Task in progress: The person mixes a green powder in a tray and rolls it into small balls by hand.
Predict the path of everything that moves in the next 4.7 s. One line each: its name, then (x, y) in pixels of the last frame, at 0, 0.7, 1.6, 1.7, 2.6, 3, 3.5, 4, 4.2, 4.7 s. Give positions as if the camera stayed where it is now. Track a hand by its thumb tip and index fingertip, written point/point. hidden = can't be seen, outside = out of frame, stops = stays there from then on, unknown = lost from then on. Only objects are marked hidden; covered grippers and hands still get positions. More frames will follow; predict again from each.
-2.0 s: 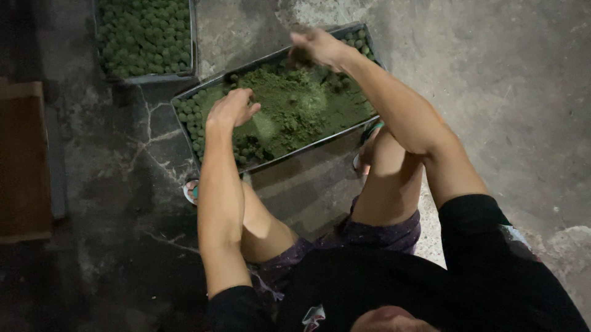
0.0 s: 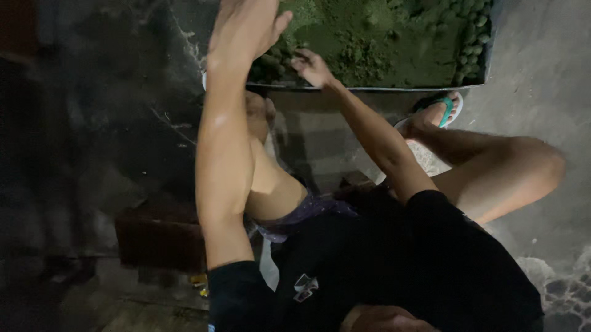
handful of green powder balls: hidden (361, 60) outside outside outside outside outside outside outside outside
left hand: (288, 13)/outside (298, 10)/outside (343, 36)/(342, 14) (342, 36)/(338, 14) (344, 44)/(341, 22) (346, 43)/(340, 24) (346, 44)/(341, 24) (346, 44)/(341, 23) (346, 45)/(340, 25) (344, 44)/(337, 26)
right hand: (293, 62)/(297, 50) (366, 56)/(362, 45) outside outside outside outside outside outside outside outside

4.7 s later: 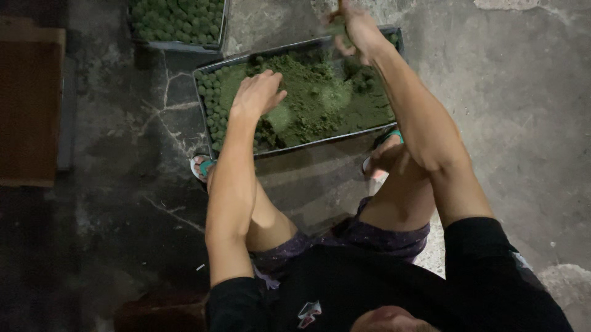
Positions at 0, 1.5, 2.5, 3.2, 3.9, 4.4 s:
right hand: (342, 2)/(326, 22) (333, 18)/(330, 22) (340, 23)/(335, 22) (336, 13)/(336, 23) (348, 3)/(347, 34) (351, 2)/(341, 34)

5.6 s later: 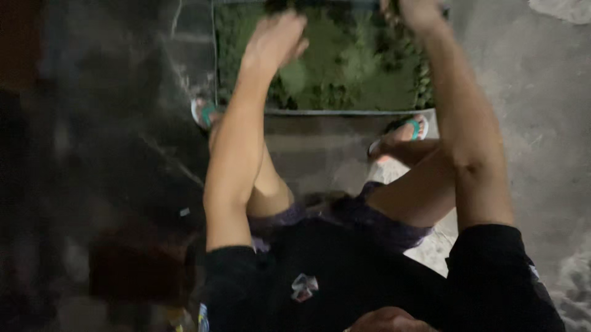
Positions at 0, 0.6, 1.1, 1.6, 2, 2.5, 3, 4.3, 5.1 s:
handful of green powder balls: hidden hidden hidden (351, 71) (356, 58) (351, 66) (376, 13) (380, 17) (393, 5)
right hand: outside/(387, 15) (302, 80)/(301, 83) (310, 84)/(289, 71) (346, 66)/(349, 60) (365, 31)/(360, 51) (353, 42)/(339, 55) outside/(369, 4) outside/(370, 9) outside

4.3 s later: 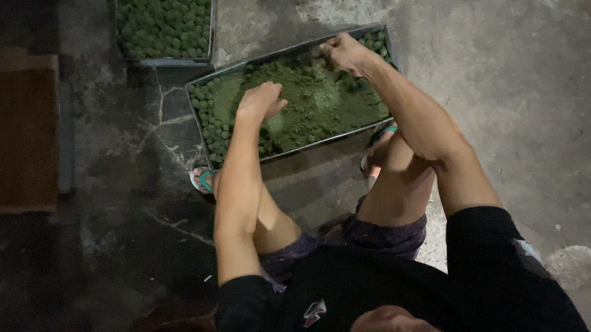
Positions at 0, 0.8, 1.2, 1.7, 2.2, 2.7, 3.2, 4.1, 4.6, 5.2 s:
handful of green powder balls: (329, 58) (336, 46) (337, 41) (335, 49) (335, 49) (335, 56) (339, 56) (330, 52) hidden hidden
left hand: (283, 103)/(275, 97) (281, 103)/(273, 99) (281, 101)/(274, 96) (283, 101)/(275, 95) (281, 105)/(273, 99) (279, 106)/(270, 99) (278, 107)/(269, 102) (270, 101)/(261, 95) unknown
right hand: (322, 47)/(319, 55) (328, 27)/(324, 39) (337, 11)/(322, 30) (324, 32)/(323, 39) (330, 22)/(324, 39) (323, 34)/(321, 48) (331, 37)/(326, 49) (323, 26)/(321, 49) (296, 81)/(313, 97) (271, 131)/(275, 130)

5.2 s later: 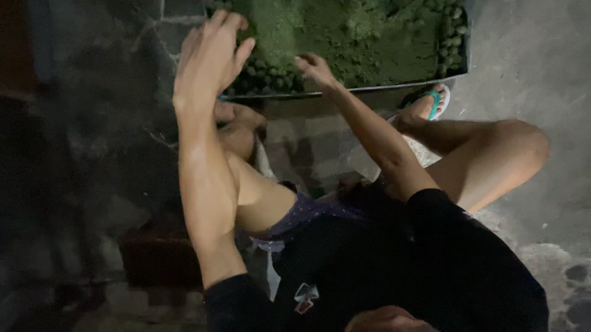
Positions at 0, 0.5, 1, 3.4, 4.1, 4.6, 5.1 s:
handful of green powder balls: hidden hidden hidden hidden (342, 57) (376, 32) outside
left hand: (248, 39)/(240, 21) (251, 34)/(242, 20) (255, 27)/(246, 9) (257, 31)/(245, 10) (260, 38)/(250, 19) (275, 60)/(269, 43) (288, 65)/(285, 49)
right hand: (297, 58)/(302, 54) (347, 39)/(377, 19) (387, 7)/outside (343, 16)/outside (337, 55)/(335, 42) (384, 4)/(383, 12) outside

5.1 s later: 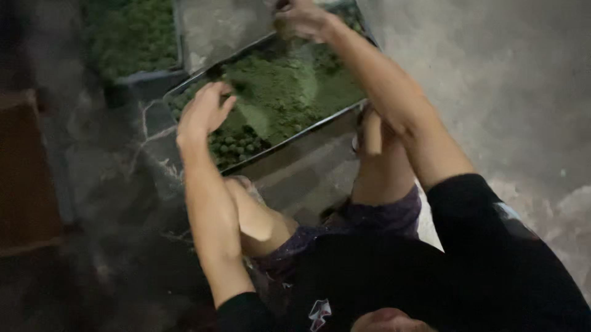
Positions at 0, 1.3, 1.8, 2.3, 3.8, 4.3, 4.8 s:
handful of green powder balls: (286, 28) hidden hidden (314, 75) (281, 69) (281, 67) (289, 57)
right hand: (276, 21)/(279, 15) (302, 124)/(305, 125) (292, 103)/(296, 106) (302, 38)/(305, 50) (278, 87)/(271, 67) (278, 79)/(271, 69) (296, 39)/(292, 40)

